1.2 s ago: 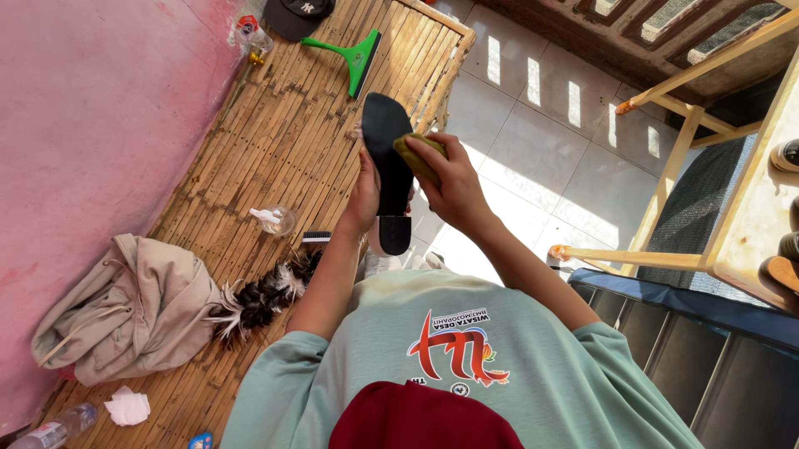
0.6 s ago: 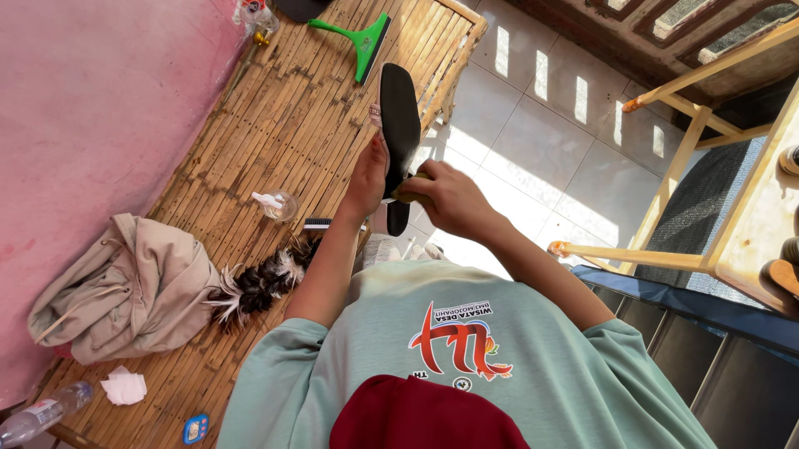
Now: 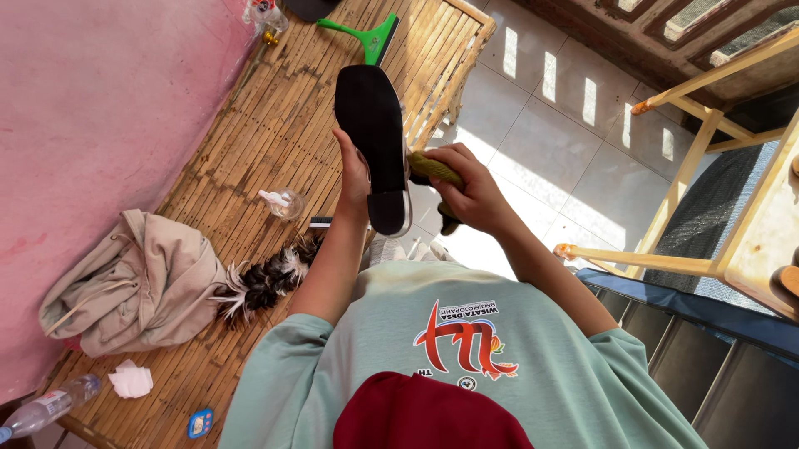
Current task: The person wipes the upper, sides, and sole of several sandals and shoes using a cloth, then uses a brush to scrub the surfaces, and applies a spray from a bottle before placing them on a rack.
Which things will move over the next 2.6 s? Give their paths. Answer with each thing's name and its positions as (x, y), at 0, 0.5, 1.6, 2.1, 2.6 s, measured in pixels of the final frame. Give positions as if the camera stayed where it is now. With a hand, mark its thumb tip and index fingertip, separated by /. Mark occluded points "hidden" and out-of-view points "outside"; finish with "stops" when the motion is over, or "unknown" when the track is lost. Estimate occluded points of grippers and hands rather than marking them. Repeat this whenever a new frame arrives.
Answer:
pale pink heeled sandal with black sole: (377, 147) (350, 132) (369, 114) (373, 108) (403, 128)
olive green cloth: (436, 178) (445, 159) (455, 154) (415, 169) (406, 161)
left hand: (334, 126)/(396, 134) (322, 136)/(360, 115) (371, 129)/(386, 121) (368, 121)/(394, 120) (356, 129)/(408, 120)
right hand: (433, 178)/(422, 155) (453, 167)/(451, 129) (448, 157)/(454, 128) (406, 205)/(401, 171) (398, 190)/(392, 159)

